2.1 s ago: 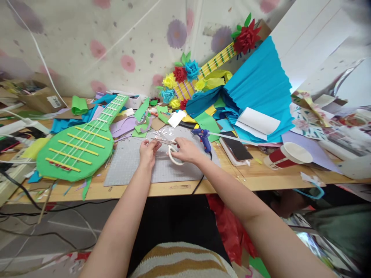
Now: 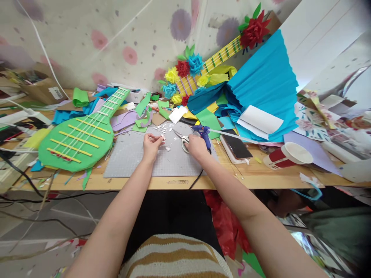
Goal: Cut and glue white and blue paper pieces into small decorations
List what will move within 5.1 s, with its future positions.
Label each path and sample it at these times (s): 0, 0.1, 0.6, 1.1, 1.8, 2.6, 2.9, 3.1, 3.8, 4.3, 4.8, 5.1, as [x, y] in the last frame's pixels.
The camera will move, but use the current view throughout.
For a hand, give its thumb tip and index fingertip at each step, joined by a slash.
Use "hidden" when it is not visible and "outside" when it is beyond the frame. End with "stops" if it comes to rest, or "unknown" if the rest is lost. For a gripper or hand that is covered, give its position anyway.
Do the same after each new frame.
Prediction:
blue glue gun: [202, 132] [202, 132] [202, 131] [182, 139] [179, 138] [178, 136] [179, 136] [179, 136] [179, 137] [204, 128] [201, 132] [201, 133]
right hand: [186, 142]/[188, 140] [189, 141]/[190, 138] [197, 135]/[201, 135] [181, 143]/[181, 146] [176, 142]/[180, 147] [175, 140]/[179, 144] [176, 139]/[178, 141] [175, 140]/[178, 141] [176, 141]/[177, 141] [199, 131]/[200, 138] [199, 136]/[207, 135] [183, 141]/[186, 144]

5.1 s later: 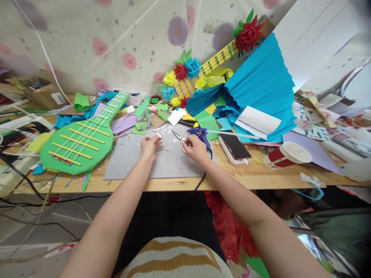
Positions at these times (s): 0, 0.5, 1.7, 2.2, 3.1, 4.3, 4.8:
small white paper piece: [160, 137] [165, 135] [169, 138] [168, 141] hidden hidden [163, 142]
left hand: [159, 135]/[149, 137] [163, 132]/[152, 134] [168, 136]/[156, 134] [164, 132]/[156, 133] unknown
right hand: [182, 143]/[185, 146] [167, 139]/[168, 141] [170, 143]/[171, 146] [169, 143]/[172, 146] [171, 145]/[172, 148] [167, 145]/[168, 148] [165, 144]/[167, 145]

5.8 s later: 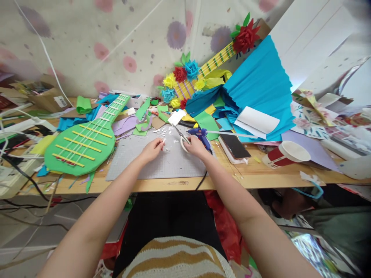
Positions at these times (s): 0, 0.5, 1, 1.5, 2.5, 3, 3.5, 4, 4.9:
white-handled scissors: [184, 139] [173, 147] [172, 147] [172, 147] [176, 148] [176, 147] [180, 139] [184, 139] [191, 140]
left hand: [163, 143]/[163, 147] [164, 144]/[165, 146] [164, 145]/[165, 149] [165, 144]/[167, 147] [167, 144]/[165, 150] [167, 143]/[168, 146] [168, 143]/[167, 145] [167, 135]/[163, 135] [165, 134]/[159, 140]
right hand: [184, 143]/[186, 142] [171, 156]/[175, 145] [169, 158]/[174, 147] [173, 152]/[175, 148] [174, 154]/[177, 147] [173, 151]/[180, 148] [177, 143]/[184, 141] [173, 141]/[174, 137] [164, 146]/[165, 146]

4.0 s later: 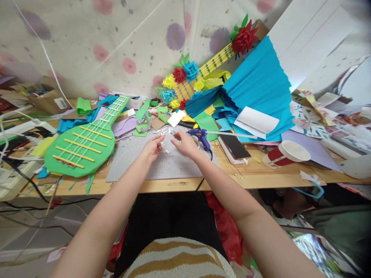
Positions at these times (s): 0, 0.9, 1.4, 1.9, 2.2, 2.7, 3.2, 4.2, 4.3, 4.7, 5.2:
small white paper piece: [162, 141] [162, 142] [163, 142] [165, 140] [160, 131] hidden hidden hidden hidden hidden hidden
left hand: [167, 136]/[163, 136] [165, 134]/[159, 140] [164, 138]/[161, 141] [168, 138]/[163, 142] [163, 130]/[160, 131] [159, 127]/[156, 125] [151, 134]/[148, 133] [161, 145]/[162, 139] [168, 149]/[168, 140] [172, 142]/[166, 133] [178, 138]/[175, 131]
right hand: [173, 141]/[174, 138] [164, 147]/[165, 147] [165, 148]/[164, 149] [166, 145]/[166, 146] [171, 140]/[170, 140] [170, 134]/[168, 134] [166, 133]/[165, 134] [172, 144]/[170, 142] [176, 143]/[175, 141] [181, 145]/[182, 139] [181, 143]/[183, 138]

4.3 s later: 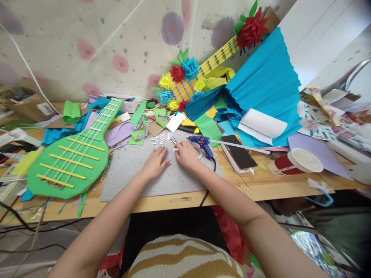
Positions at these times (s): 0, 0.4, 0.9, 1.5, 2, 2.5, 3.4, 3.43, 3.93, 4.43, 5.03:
lilac paper piece: [118, 134] [118, 134] [118, 134] [118, 134] [118, 134] [118, 134] [124, 129] [124, 128] [107, 111] [152, 148] [145, 159]
left hand: [168, 159]/[167, 148] [172, 150]/[165, 140] [178, 145]/[174, 136] [141, 153]/[141, 144] [133, 154]/[134, 148] [145, 154]/[144, 147] [124, 138]/[122, 132] [123, 138]/[121, 133] [101, 119]/[99, 114] [143, 143]/[148, 138] [138, 138]/[139, 141]
right hand: [176, 152]/[175, 149] [182, 154]/[183, 147] [182, 152]/[183, 146] [161, 154]/[165, 144] [139, 165]/[140, 154] [161, 149]/[159, 148] [170, 148]/[167, 147] [170, 149]/[167, 147] [171, 150]/[167, 148] [157, 145]/[163, 128] [151, 160]/[153, 150]

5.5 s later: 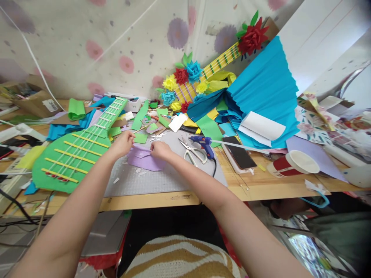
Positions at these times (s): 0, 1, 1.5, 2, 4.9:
lilac paper piece: [146, 158] [158, 153] [161, 150] [162, 151] [119, 122]
left hand: [132, 138]/[135, 138] [142, 137]/[142, 134] [153, 132]/[150, 136] [159, 150]/[158, 145] [174, 119]/[174, 116]
right hand: [152, 152]/[151, 150] [166, 154]/[165, 154] [167, 143]/[166, 141] [172, 126]/[172, 123] [179, 141]/[178, 136]

